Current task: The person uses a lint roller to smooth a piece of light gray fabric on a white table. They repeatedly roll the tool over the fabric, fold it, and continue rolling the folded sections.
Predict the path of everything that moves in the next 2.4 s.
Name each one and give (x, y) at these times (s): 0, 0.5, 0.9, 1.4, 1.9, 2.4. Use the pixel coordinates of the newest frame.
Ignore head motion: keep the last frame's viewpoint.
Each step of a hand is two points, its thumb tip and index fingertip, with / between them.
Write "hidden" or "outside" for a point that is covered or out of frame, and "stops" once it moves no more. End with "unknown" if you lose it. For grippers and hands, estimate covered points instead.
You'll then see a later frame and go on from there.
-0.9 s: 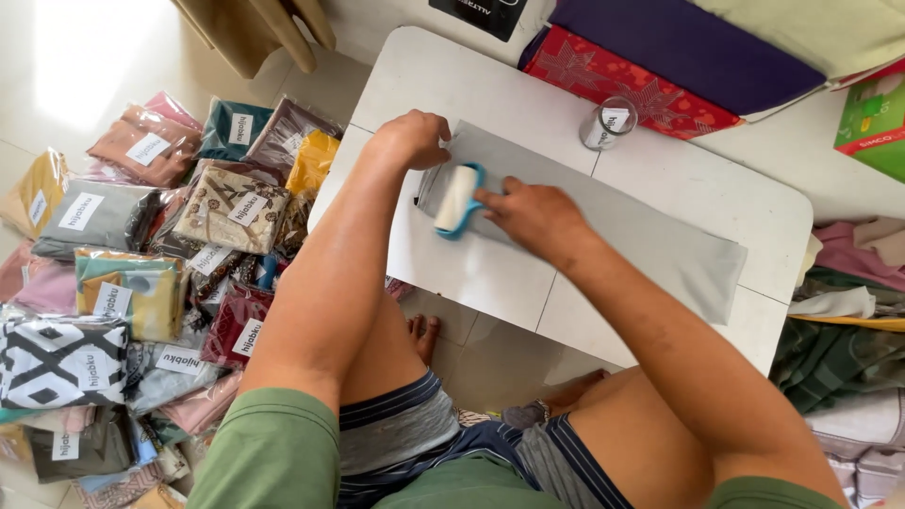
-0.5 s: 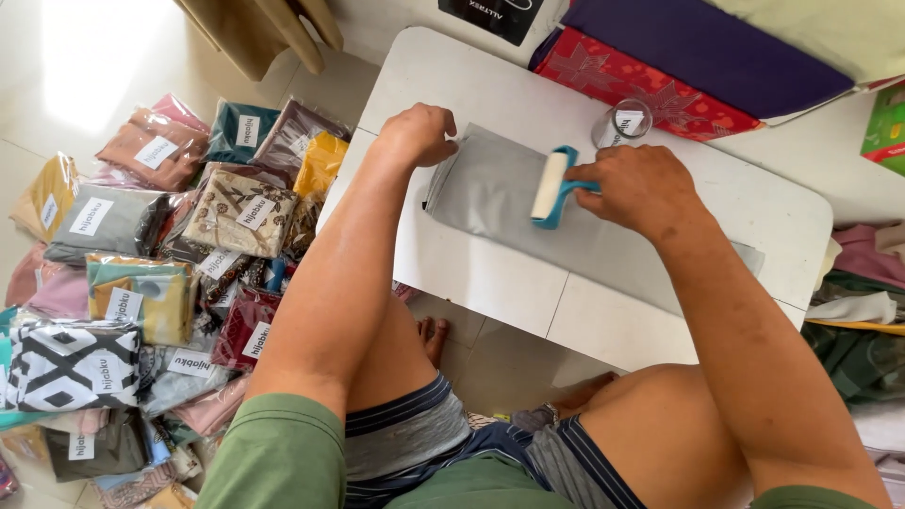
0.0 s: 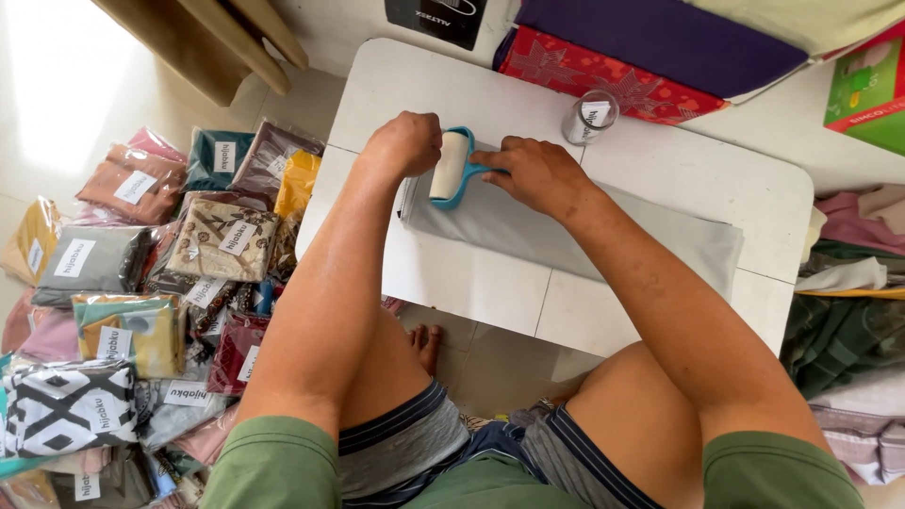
blue lint roller with white roll: (451, 167) (585, 202) (732, 258) (695, 261) (711, 242) (704, 272)
left hand: (430, 149)/(435, 149) (449, 184)/(445, 174) (452, 183)/(447, 177) stops
right hand: (487, 175)/(473, 162) (633, 224)/(620, 200) (795, 291)/(778, 260) (724, 291)/(729, 267) (740, 274)/(745, 250) (747, 291)/(745, 274)

